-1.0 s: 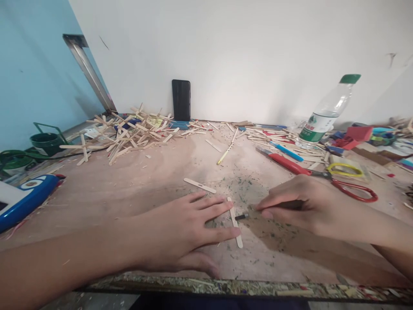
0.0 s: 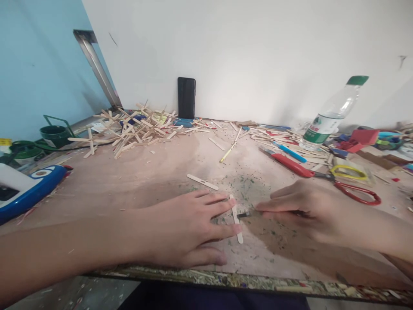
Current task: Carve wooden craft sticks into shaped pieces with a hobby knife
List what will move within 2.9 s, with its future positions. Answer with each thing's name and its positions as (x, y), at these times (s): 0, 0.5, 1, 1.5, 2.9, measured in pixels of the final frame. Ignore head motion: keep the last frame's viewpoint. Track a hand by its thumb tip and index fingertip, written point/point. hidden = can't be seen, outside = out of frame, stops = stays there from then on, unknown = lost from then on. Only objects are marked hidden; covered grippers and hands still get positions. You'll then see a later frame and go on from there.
left hand: (229, 265)/(242, 228) (229, 272)/(242, 228) (227, 272)/(242, 227) (227, 272)/(241, 227) (225, 280)/(240, 228)

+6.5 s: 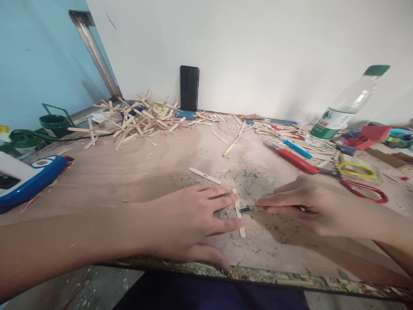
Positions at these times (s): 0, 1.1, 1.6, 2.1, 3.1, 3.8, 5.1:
hobby knife with dark blade: (256, 208) (264, 208) (251, 216) (246, 214) stops
flat wooden craft stick: (239, 214) (234, 221) (234, 220) stops
left hand: (228, 274)/(243, 223) (224, 234)/(223, 231) (215, 209)/(214, 222) (215, 220)/(203, 230) (212, 231)/(203, 235) (212, 232)/(205, 235) (214, 235)/(203, 231)
right hand: (269, 203)/(252, 215) (273, 206)/(256, 210) (263, 216)/(243, 220) (259, 218)/(237, 219) (254, 217)/(233, 219) (252, 217)/(232, 217) (254, 215)/(236, 217)

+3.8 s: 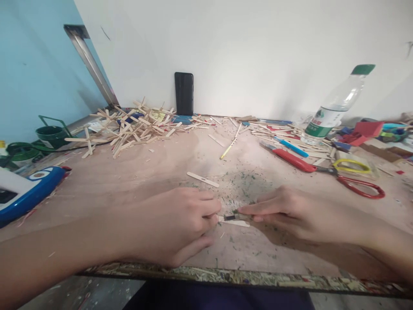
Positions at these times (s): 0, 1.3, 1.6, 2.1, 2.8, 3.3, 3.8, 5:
hobby knife with dark blade: (242, 216) (242, 215) (244, 210) (245, 208) (251, 214) (247, 211) stops
flat wooden craft stick: (231, 221) (231, 220) (230, 221) (234, 224) (238, 215) (235, 215) stops
left hand: (212, 235)/(204, 239) (214, 238)/(202, 235) (213, 233)/(200, 236) (217, 229)/(206, 238) (220, 221)/(219, 225) (217, 225)/(211, 230) (214, 227)/(210, 233) (217, 228)/(214, 229)
right hand: (250, 219)/(231, 220) (252, 216)/(234, 219) (255, 214)/(239, 214) (258, 209)/(242, 213) (255, 217)/(238, 217) (251, 217)/(232, 217) stops

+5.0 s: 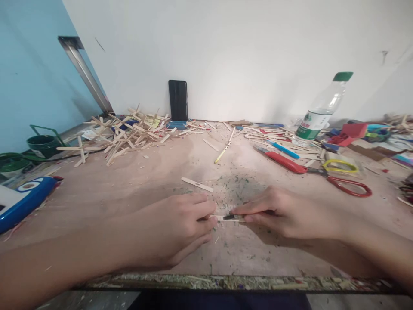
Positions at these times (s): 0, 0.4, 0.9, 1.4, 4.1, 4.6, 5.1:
hobby knife with dark blade: (240, 215) (241, 213) (242, 215) (243, 219) (236, 222) (238, 222) (243, 225)
flat wooden craft stick: (228, 219) (228, 219) (228, 217) (227, 220) (225, 227) stops
left hand: (211, 233)/(209, 234) (211, 231)/(206, 236) (207, 224)/(202, 235) (206, 210)/(207, 221) (225, 249)/(233, 207) (226, 248)/(234, 206) (230, 255)/(233, 208)
right hand: (242, 219)/(227, 223) (242, 218)/(226, 220) (244, 218)/(230, 223) (248, 219)/(236, 229) (238, 225)/(246, 236) (245, 230)/(256, 236) (265, 237)/(249, 244)

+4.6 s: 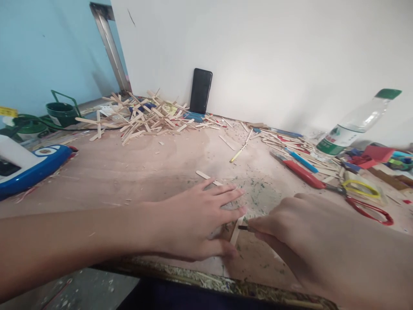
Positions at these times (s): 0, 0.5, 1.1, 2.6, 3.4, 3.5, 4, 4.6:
flat wooden craft stick: (237, 230) (237, 231) (236, 229) (236, 230) (246, 236) stops
left hand: (238, 253)/(247, 211) (241, 261)/(246, 212) (241, 260)/(245, 212) (240, 259)/(245, 212) (216, 223)/(221, 237) (216, 224)/(223, 239) (214, 230)/(217, 238) (217, 235)/(216, 242)
right hand: (262, 238)/(274, 247) (279, 249)/(261, 253) (264, 238)/(252, 243) (269, 247)/(245, 223) (266, 238)/(252, 241) (264, 238)/(253, 242) (265, 239)/(247, 237) (263, 239)/(246, 237)

